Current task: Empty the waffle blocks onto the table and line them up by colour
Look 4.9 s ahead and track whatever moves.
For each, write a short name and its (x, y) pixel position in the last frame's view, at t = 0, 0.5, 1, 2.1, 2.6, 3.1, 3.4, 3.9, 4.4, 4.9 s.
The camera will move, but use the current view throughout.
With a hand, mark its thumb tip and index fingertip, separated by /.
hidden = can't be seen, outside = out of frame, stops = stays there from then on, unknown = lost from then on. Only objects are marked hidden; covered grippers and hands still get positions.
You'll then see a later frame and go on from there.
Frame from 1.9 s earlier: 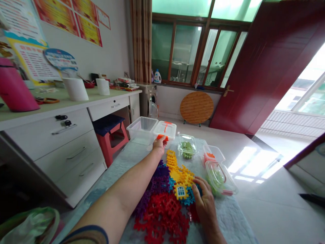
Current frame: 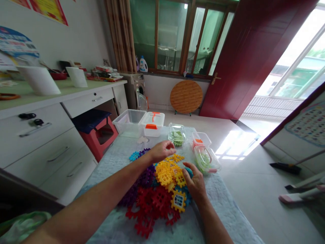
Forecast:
clear clamshell container: (177, 135) (172, 140) (166, 148) (162, 164) (165, 159) (148, 150) (156, 161) (159, 176) (151, 188) (155, 185)
bunch of green waffle blocks: (177, 138) (172, 143) (165, 150) (155, 167) (151, 174) stops
bunch of yellow waffle blocks: (170, 173) (174, 178) stops
right hand: (184, 170)/(183, 164) (183, 170)/(182, 165) (178, 174)/(186, 158) (197, 172)/(195, 172) (200, 170)/(200, 172) (194, 172)/(195, 173) (196, 171)/(196, 167) (170, 193)/(163, 188) (158, 221)/(150, 211) (178, 171)/(182, 160)

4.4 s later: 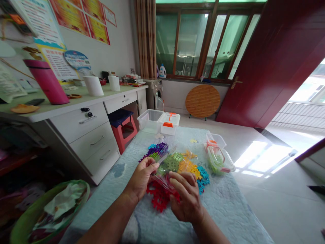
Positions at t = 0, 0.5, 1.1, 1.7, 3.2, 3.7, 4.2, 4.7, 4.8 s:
clear clamshell container: (168, 169) (171, 170) (171, 172) (174, 173) hidden (187, 130) (186, 127) stops
left hand: (160, 164)/(154, 164) (159, 160)/(158, 158) (161, 169)/(161, 159) (161, 165)/(163, 164) unknown
right hand: (173, 195)/(168, 183) (191, 163)/(195, 155) (189, 165)/(193, 154) (189, 164)/(193, 155) (198, 163)/(197, 158) (197, 163)/(196, 160) (197, 164)/(196, 160) (187, 169)/(187, 164) (194, 166)/(192, 162)

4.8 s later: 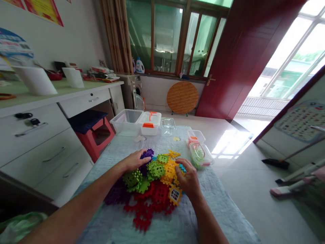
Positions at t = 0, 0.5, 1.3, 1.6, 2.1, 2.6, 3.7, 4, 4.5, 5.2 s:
clear lidded box with pink latches: (201, 155) (200, 152) (198, 152) (175, 155) (157, 169) (157, 171) (156, 171) (155, 171) (157, 168) (162, 168)
bunch of lime waffle blocks: (198, 157) (196, 156) (193, 155) (172, 158) (156, 172) (156, 175) (155, 174) (154, 173) (154, 174) (158, 177)
left hand: (151, 159)/(149, 153) (153, 171)/(151, 159) (150, 162)/(152, 158) (152, 163)/(151, 154) (144, 165)/(141, 158) (139, 166)/(143, 159) (137, 193)/(143, 160) (141, 198)/(147, 160) (153, 185)/(154, 155) (149, 184)/(150, 153)
right hand: (177, 167)/(175, 163) (202, 155)/(200, 155) (198, 155)/(203, 155) (179, 166)/(183, 161) (169, 169)/(169, 161) (172, 162)/(171, 157) (164, 176)/(162, 173) (164, 180)/(164, 174) (168, 179)/(169, 175) (184, 161)/(184, 163)

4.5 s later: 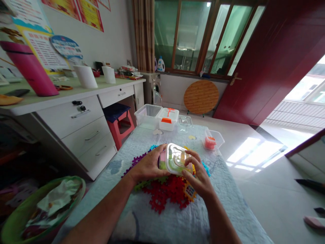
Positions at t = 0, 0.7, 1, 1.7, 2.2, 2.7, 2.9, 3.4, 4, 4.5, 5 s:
clear lidded box with pink latches: (174, 159) (179, 160) (175, 159) (173, 145) (169, 153) (179, 160) (179, 164) (178, 167) (176, 169) (177, 167) (178, 167)
left hand: (170, 174)/(172, 147) (168, 170)/(169, 144) (163, 164)/(166, 140) (168, 155)/(176, 137) (161, 165)/(157, 130) (167, 172)/(167, 144) (169, 177)/(168, 145) (167, 178)/(169, 149) (167, 175)/(169, 148) stops
right hand: (184, 171)/(185, 168) (201, 158)/(200, 160) (205, 156)/(203, 159) (200, 157)/(198, 155) (199, 157)/(199, 155) (198, 162)/(196, 157) (192, 166)/(187, 159) (190, 167)/(185, 159) (184, 171)/(178, 164) (188, 168)/(182, 162) (186, 165)/(180, 159)

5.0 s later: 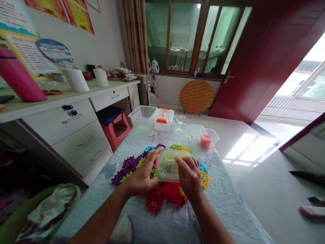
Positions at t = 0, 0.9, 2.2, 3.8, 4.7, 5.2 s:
clear lidded box with pink latches: (172, 166) (173, 165) (172, 160) (193, 121) (194, 119) hidden
left hand: (159, 176)/(163, 149) (164, 162)/(161, 151) (160, 160)/(159, 144) (147, 149)/(148, 146) (157, 152)/(159, 148) (160, 148)/(161, 147)
right hand: (180, 164)/(174, 158) (194, 159)/(190, 154) (185, 163)/(188, 148) (197, 124)/(199, 127) (194, 117)/(194, 119) unknown

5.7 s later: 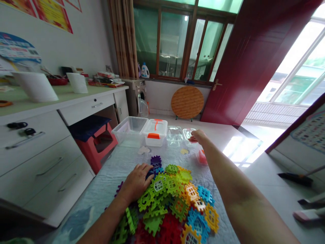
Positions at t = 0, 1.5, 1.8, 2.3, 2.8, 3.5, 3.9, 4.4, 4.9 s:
small clear square tub: (202, 157) (203, 158) (168, 196) (163, 189) (167, 193) (201, 163) (206, 163) (211, 163) (205, 153)
bunch of orange waffle blocks: (203, 158) (199, 163) (169, 200) (163, 192) (164, 198) (162, 201) stops
left hand: (153, 175)/(154, 169) (152, 176)/(153, 175) (145, 170)/(150, 169) (151, 179)/(157, 175) (155, 184)/(159, 180) (158, 190)/(159, 178) (158, 189)/(160, 177) stops

